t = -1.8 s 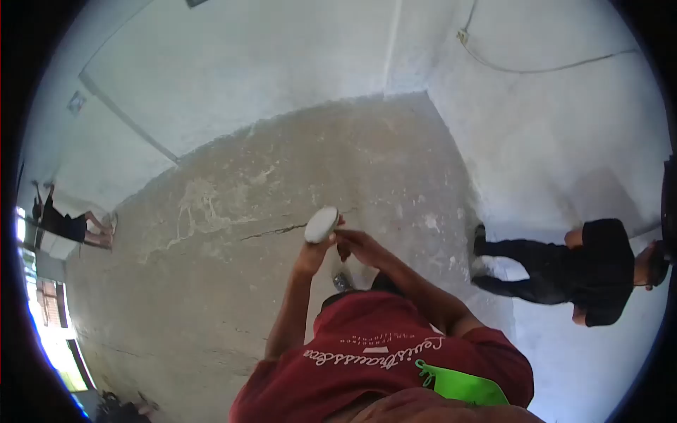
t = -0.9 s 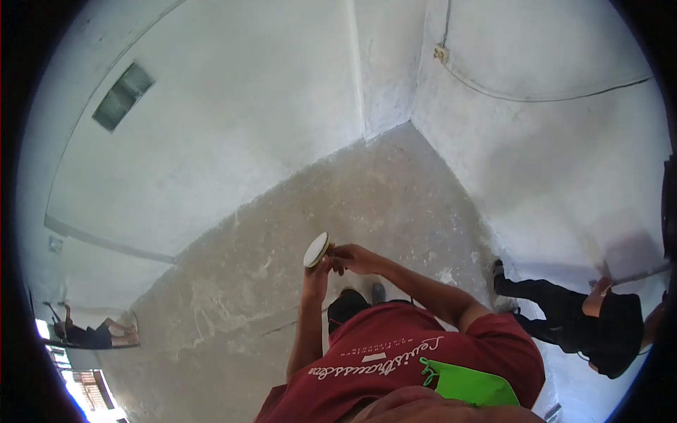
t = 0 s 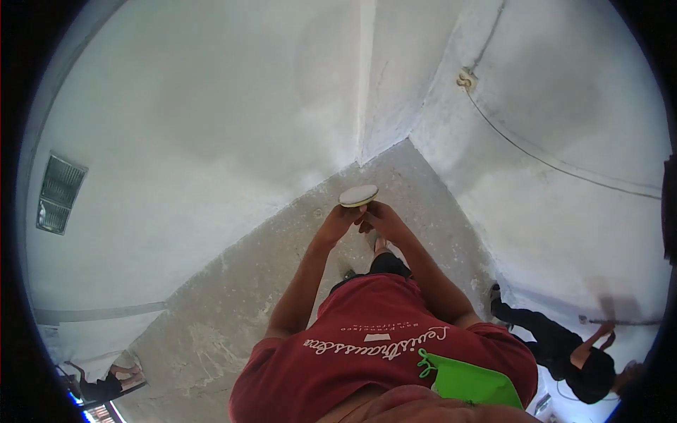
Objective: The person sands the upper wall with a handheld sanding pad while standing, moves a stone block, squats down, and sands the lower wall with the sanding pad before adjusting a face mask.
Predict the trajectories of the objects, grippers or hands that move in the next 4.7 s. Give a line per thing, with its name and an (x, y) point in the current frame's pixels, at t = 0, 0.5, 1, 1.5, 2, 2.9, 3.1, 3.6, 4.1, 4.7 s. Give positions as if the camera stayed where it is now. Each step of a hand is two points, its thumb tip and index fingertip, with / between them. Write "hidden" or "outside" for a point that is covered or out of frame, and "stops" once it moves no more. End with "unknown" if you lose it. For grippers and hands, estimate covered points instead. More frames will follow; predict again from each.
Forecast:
round yellow and black sanding pad: (359, 196) (344, 90) (345, 38) (347, 42) (346, 49) (339, 41) (337, 54) (298, 90) (281, 169) (311, 217)
left hand: (361, 206)/(367, 200) (284, 165)/(291, 167) (280, 156)/(285, 160) (283, 139)/(286, 143) (291, 126)/(294, 130) (271, 116)/(290, 110) (254, 103)/(270, 80) (282, 145)/(282, 114) (287, 229)/(266, 194) (328, 219)/(325, 215)
right hand: (362, 210)/(358, 214) (349, 96)/(347, 107) (350, 41)/(349, 52) (351, 42)/(349, 56) (347, 50)/(350, 59) (340, 43)/(340, 52) (336, 55)/(339, 64) (305, 94)/(298, 105) (290, 174)/(291, 183) (321, 214)/(312, 226)

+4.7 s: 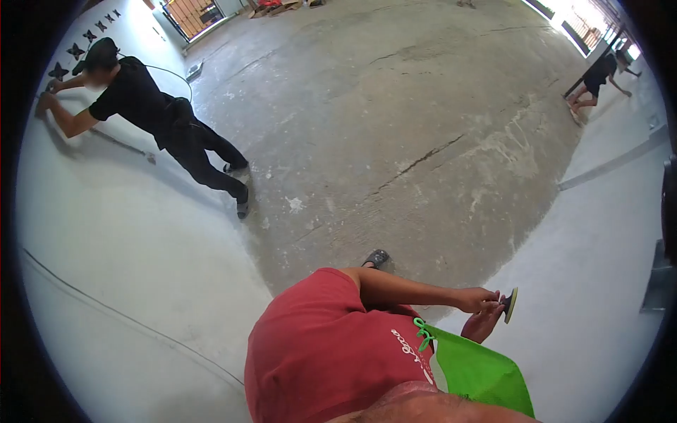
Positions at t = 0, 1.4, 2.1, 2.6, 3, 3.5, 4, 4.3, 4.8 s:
round yellow and black sanding pad: (510, 305) (493, 408) (523, 387) outside outside outside outside outside outside
left hand: (497, 305)/(493, 308) (489, 383)/(484, 382) (529, 295)/(520, 298) (530, 352)/(520, 350) (508, 340)/(499, 336) (503, 324)/(494, 322) (523, 306)/(514, 305) (532, 300)/(524, 299) (533, 296)/(525, 296)
right hand: (504, 309)/(502, 295) (492, 409)/(490, 400) (522, 385)/(519, 379) (473, 422)/(470, 419) (440, 422)/(439, 420) outside outside outside outside

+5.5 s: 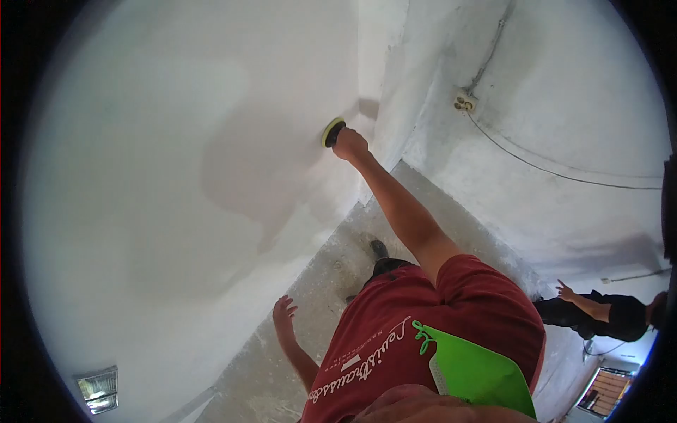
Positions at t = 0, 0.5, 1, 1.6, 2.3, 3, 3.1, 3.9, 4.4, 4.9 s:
round yellow and black sanding pad: (333, 132) (334, 136) (337, 132) (348, 109) (330, 125) (333, 131) (339, 129) (370, 108) (375, 90) (364, 136)
left hand: (280, 300)/(285, 296) (296, 267)/(302, 269) (300, 250)/(304, 252) (288, 268)/(293, 268) (278, 317)/(285, 313) (283, 319)/(289, 316) (285, 320)/(290, 315) (334, 298)/(331, 290) (347, 301)/(349, 299) outside
right hand: (338, 143)/(342, 140) (341, 147)/(342, 146) (343, 145)/(344, 144) (350, 120)/(353, 118) (329, 137)/(339, 131) (335, 136)/(343, 131) (338, 138)/(346, 132) (365, 117)/(356, 119) (371, 88)/(365, 102) (359, 139)/(366, 146)

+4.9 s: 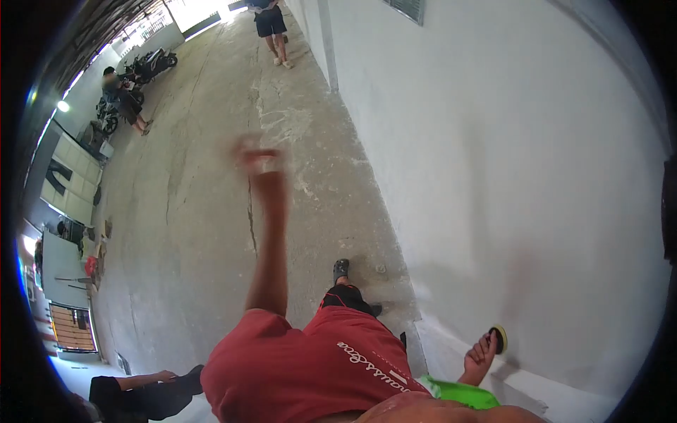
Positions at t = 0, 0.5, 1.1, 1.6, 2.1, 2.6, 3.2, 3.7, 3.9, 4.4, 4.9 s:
round yellow and black sanding pad: (497, 339) (460, 266) (421, 238) (397, 201) (363, 180) (357, 180) (394, 219) (437, 268) (441, 273) (394, 249) (285, 216)
left hand: (264, 168)/(254, 161) (428, 277)/(430, 271) (404, 249)/(408, 248) (383, 214)/(387, 218) (354, 194)/(352, 203) (348, 192)/(350, 200) (381, 232)/(387, 230) (427, 286)/(432, 284) (433, 288)/(435, 284) (391, 269)/(397, 258) (285, 227)/(290, 218)
right hand: (496, 334)/(489, 337) (447, 263)/(446, 259) (403, 234)/(402, 234) (382, 205)/(383, 201) (357, 182)/(356, 181) (349, 190)/(351, 188) (387, 232)/(397, 224) (438, 284)/(423, 287) (447, 286)/(435, 287) (401, 256)/(395, 269) (295, 223)/(289, 220)

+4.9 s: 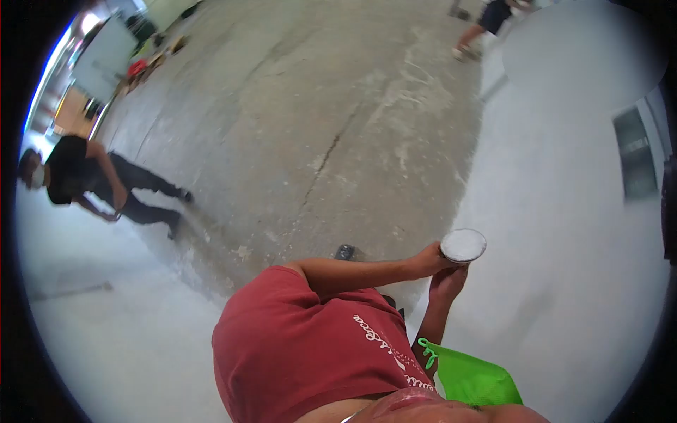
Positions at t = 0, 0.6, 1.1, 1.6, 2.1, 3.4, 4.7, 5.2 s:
round yellow and black sanding pad: (462, 245) (408, 167) (492, 224) (514, 246) (531, 233) (604, 153) hidden (603, 142)
left hand: (462, 262)/(466, 253) (414, 185)/(417, 177) (500, 232)/(502, 229) (518, 256)/(516, 252) (530, 239)/(521, 239) (604, 149)/(592, 152) unknown
right hand: (465, 260)/(458, 248) (420, 182)/(412, 191) (500, 238)/(492, 236) (519, 264)/(509, 268) (497, 307)/(487, 312) (636, 331)/(627, 329) unknown

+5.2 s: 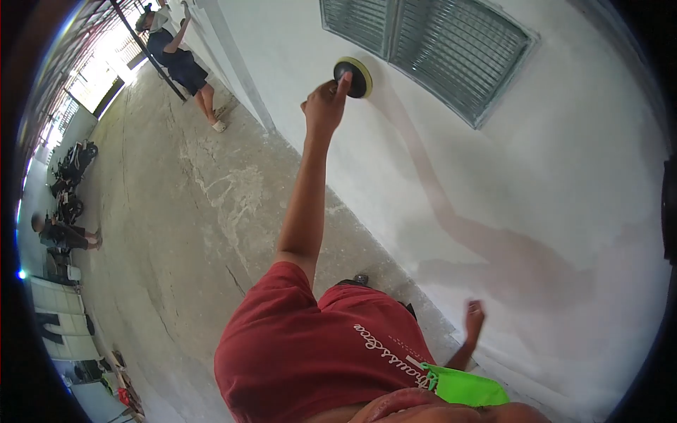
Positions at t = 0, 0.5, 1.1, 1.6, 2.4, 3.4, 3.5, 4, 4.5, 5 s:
round yellow and black sanding pad: (353, 78) (352, 61) (364, 73) (391, 141) (401, 184) (377, 178) (378, 178) (392, 191) (410, 186) (412, 187)
left hand: (349, 77)/(342, 97) (344, 55)/(346, 67) (360, 73)/(360, 85) (387, 141)/(389, 154) (399, 188)/(396, 193) (387, 192)/(385, 180) (386, 193)/(386, 182) (392, 201)/(384, 198) (411, 195)/(398, 190) (412, 198)/(400, 194)
right hand: (471, 308)/(471, 309) (421, 357)/(415, 360) (440, 328)/(434, 333) (428, 344)/(421, 349) (434, 341)/(428, 346) (437, 334)/(432, 339) (436, 335)/(431, 340) (434, 338)/(429, 344) (432, 340)/(427, 344) (430, 335)/(426, 339)

